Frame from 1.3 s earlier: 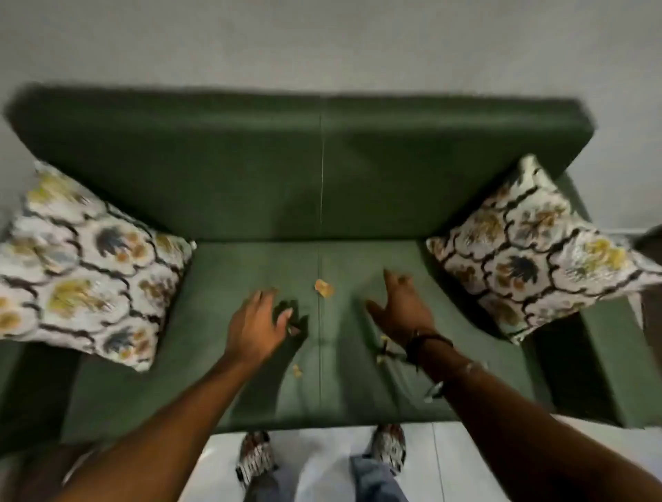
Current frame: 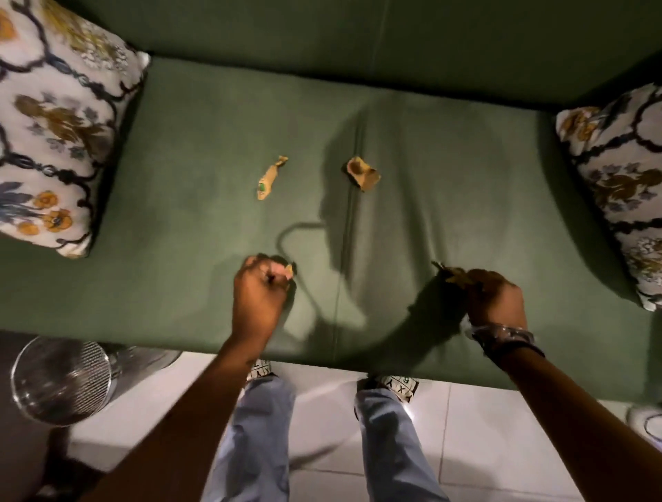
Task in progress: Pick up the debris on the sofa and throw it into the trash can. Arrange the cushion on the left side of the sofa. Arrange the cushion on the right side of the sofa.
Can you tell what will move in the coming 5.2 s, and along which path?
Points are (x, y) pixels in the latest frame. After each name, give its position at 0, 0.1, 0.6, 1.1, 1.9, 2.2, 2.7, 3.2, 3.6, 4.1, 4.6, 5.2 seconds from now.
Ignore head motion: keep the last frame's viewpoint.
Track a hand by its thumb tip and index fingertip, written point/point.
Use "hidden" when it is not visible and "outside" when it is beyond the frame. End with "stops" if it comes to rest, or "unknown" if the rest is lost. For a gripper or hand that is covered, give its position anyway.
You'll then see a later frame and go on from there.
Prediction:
small yellow scrap: (290, 271) (264, 302) (53, 396) hidden hidden hidden hidden hidden hidden hidden hidden hidden
long yellow scrap: (270, 179) (270, 179) (270, 179) (270, 179) (274, 194) (170, 248) (28, 382) hidden hidden hidden hidden hidden
crumpled orange-brown scrap: (362, 173) (362, 173) (362, 173) (362, 173) (362, 173) (344, 183) (43, 364) hidden hidden hidden hidden hidden
yellow-brown scrap: (459, 277) (428, 290) (89, 385) hidden hidden hidden hidden hidden hidden hidden hidden hidden
white floral cushion: (57, 124) (57, 124) (57, 124) (57, 124) (57, 124) (57, 124) (57, 124) (57, 124) outside outside outside hidden
white floral cushion: (623, 181) (623, 181) (623, 181) (623, 181) (623, 181) (623, 181) (623, 181) (623, 181) (623, 181) (623, 181) (623, 181) outside
left hand: (281, 278)/(291, 276) (255, 303)/(259, 312) (30, 409)/(34, 408) (50, 374)/(59, 368) (275, 201)/(271, 204) (176, 256)/(174, 264) (32, 402)/(40, 397) outside outside outside (208, 0)/outside outside
right hand: (465, 281)/(459, 281) (434, 293)/(427, 290) (46, 391)/(69, 396) (131, 354)/(130, 345) (363, 199)/(390, 159) (345, 188)/(349, 193) (32, 375)/(35, 378) outside/(15, 57) outside (79, 8)/outside (408, 121)/(499, 102) outside

